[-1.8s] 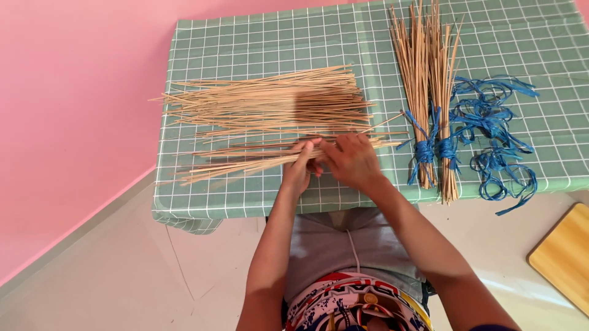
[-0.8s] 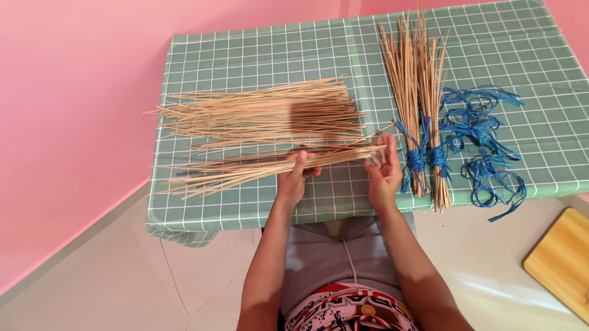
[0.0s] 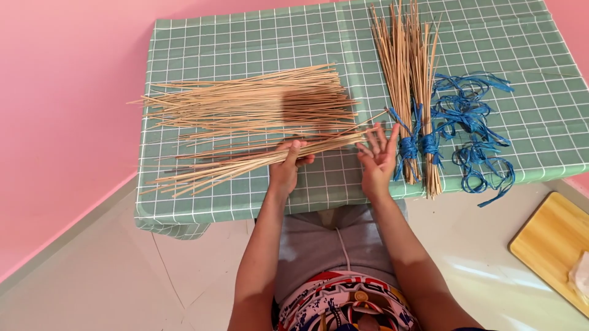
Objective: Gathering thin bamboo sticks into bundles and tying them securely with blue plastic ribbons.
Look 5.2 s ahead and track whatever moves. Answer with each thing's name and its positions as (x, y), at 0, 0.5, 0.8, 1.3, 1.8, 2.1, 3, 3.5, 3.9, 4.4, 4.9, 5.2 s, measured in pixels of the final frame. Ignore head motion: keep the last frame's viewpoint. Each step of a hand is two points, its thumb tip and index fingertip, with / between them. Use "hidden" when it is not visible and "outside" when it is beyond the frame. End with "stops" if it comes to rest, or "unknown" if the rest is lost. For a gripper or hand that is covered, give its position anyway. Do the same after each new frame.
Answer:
left hand: (296, 142)/(303, 144) (298, 142)/(304, 144) (296, 141)/(303, 144) (291, 142)/(299, 149) (291, 143)/(300, 150) (289, 142)/(304, 147) (288, 141)/(293, 146) (286, 139)/(290, 144) (287, 137)/(295, 138) (289, 140)/(299, 142) (288, 139)/(298, 143) (290, 142)/(299, 147)
right hand: (358, 154)/(397, 125) (353, 157)/(367, 128) (355, 154)/(387, 124) (374, 132)/(374, 115) (343, 127)/(345, 121) (370, 110)/(369, 110) (359, 138)/(357, 132) (359, 138)/(357, 137) (357, 141)/(355, 139) (362, 136)/(373, 133) (358, 143)/(357, 138) (379, 113)/(373, 106)

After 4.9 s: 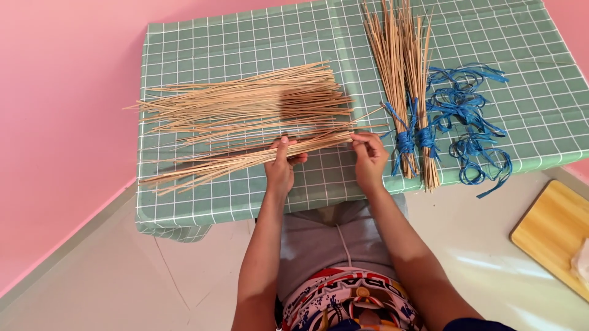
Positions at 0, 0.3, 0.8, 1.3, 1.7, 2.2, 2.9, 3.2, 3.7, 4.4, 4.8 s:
thin bamboo stick: hidden hidden hidden (257, 112) (271, 129) hidden hidden hidden hidden hidden hidden
thin bamboo stick: hidden hidden hidden hidden hidden hidden hidden hidden hidden (264, 109) (266, 121)
left hand: (283, 138)/(293, 142) (286, 141)/(295, 146) (284, 141)/(294, 146) (285, 141)/(296, 143) (287, 143)/(290, 130) (284, 142)/(294, 136) (286, 141)/(295, 139) (285, 142)/(293, 144) (283, 142)/(293, 146) (284, 140)/(293, 141) (286, 142)/(291, 131)
right hand: (353, 140)/(352, 135) (373, 109)/(367, 103) (336, 114)/(335, 112) (345, 112)/(342, 113) (356, 131)/(354, 126) (345, 133)/(343, 128) (348, 140)/(351, 121) (356, 109)/(351, 104) (336, 110)/(336, 108) (357, 114)/(355, 110) (357, 124)/(355, 121)

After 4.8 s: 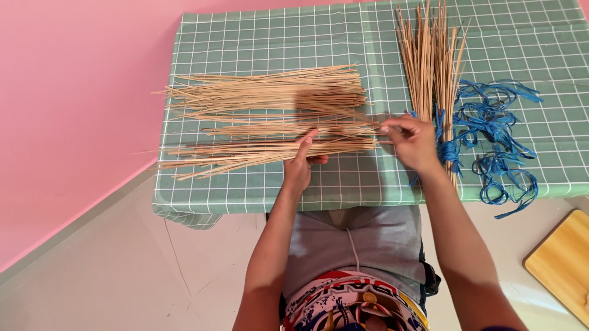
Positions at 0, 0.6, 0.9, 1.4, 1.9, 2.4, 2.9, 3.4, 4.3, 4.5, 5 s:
thin bamboo stick: (290, 117) (283, 137) hidden hidden hidden hidden hidden hidden hidden hidden hidden
left hand: (308, 140)/(314, 130) (305, 141)/(314, 132) (301, 138)/(310, 137) (303, 137)/(312, 136) (310, 140)/(318, 141) (307, 140)/(315, 144) (307, 140)/(315, 141) (309, 139)/(313, 128) (306, 137)/(313, 132) stops
right hand: (382, 129)/(381, 126) (371, 140)/(365, 137) (369, 135)/(365, 133) (372, 146)/(376, 133) (377, 144)/(394, 127) (379, 134)/(374, 130) (369, 124)/(368, 123) (382, 131)/(382, 128) (368, 137)/(381, 126) (370, 137)/(378, 134) (371, 138)/(380, 126)

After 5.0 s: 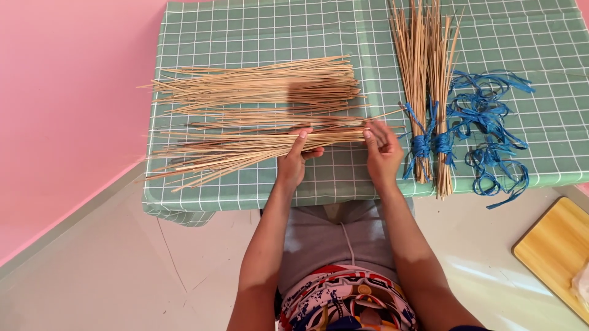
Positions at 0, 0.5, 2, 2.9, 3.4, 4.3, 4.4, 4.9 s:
right hand: (366, 132)/(375, 121) (366, 134)/(385, 120) (369, 121)/(371, 116) (371, 127)/(383, 105) (372, 138)/(385, 128) (348, 126)/(352, 115) (350, 125)/(352, 119) (373, 105)/(374, 103)

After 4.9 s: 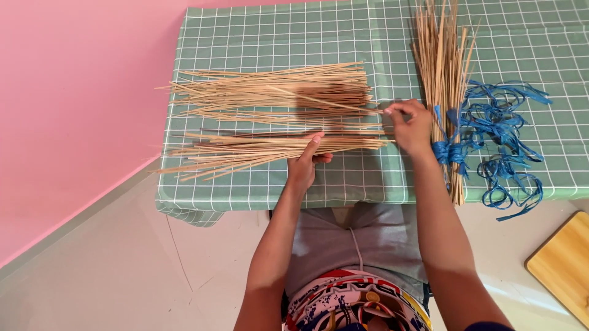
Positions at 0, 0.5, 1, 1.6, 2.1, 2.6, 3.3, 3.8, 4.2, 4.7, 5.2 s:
untied bundle of thin bamboo sticks: (279, 149) (279, 148) (278, 149) (280, 149) (286, 157) (286, 162) (283, 162) (286, 162) (286, 161) (281, 161) (282, 155)
thin bamboo stick: (299, 96) (291, 122) hidden hidden hidden hidden hidden hidden hidden hidden hidden
left hand: (317, 139)/(322, 133) (317, 139)/(319, 130) (318, 140)/(320, 129) (311, 134)/(318, 135) (319, 139)/(326, 138) (328, 146)/(333, 143) (325, 145)/(331, 144) (324, 148)/(333, 143) (323, 148)/(334, 142) (324, 147)/(332, 145) (311, 143)/(321, 141)
right hand: (385, 111)/(387, 109) (374, 113)/(372, 112) (376, 137)/(376, 138) (403, 129)/(406, 124) (413, 131)/(368, 115) (408, 126)/(374, 127) (398, 122)/(377, 138) (369, 123)/(374, 141) (367, 124)/(374, 140) (388, 127)/(373, 141) (392, 121)/(380, 117)

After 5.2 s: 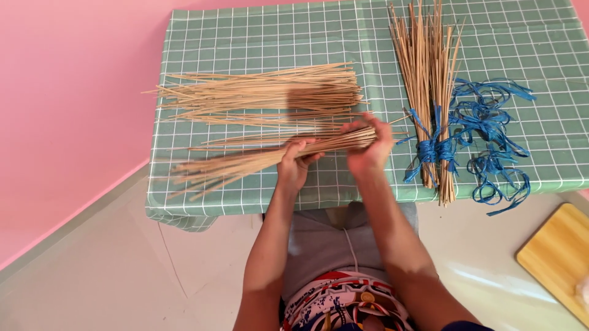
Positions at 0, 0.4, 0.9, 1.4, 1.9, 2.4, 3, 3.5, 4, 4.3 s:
thin bamboo stick: hidden (290, 149) (290, 130) (286, 91) (298, 87) hidden hidden hidden hidden hidden
left hand: (302, 142)/(312, 140) (303, 143)/(315, 143) (307, 145)/(318, 143) (310, 145)/(319, 136) (310, 143)/(315, 132) (314, 142)/(316, 131) (319, 142)/(320, 134) (302, 136)/(310, 133) stops
right hand: (380, 118)/(369, 114) (369, 138)/(370, 129) (377, 114)/(377, 117) (383, 115)/(380, 118) (388, 115)/(379, 115) (358, 135)/(347, 138) (354, 132)/(344, 136) (383, 139)/(414, 119) (371, 148)/(387, 125) (378, 151)/(394, 128)

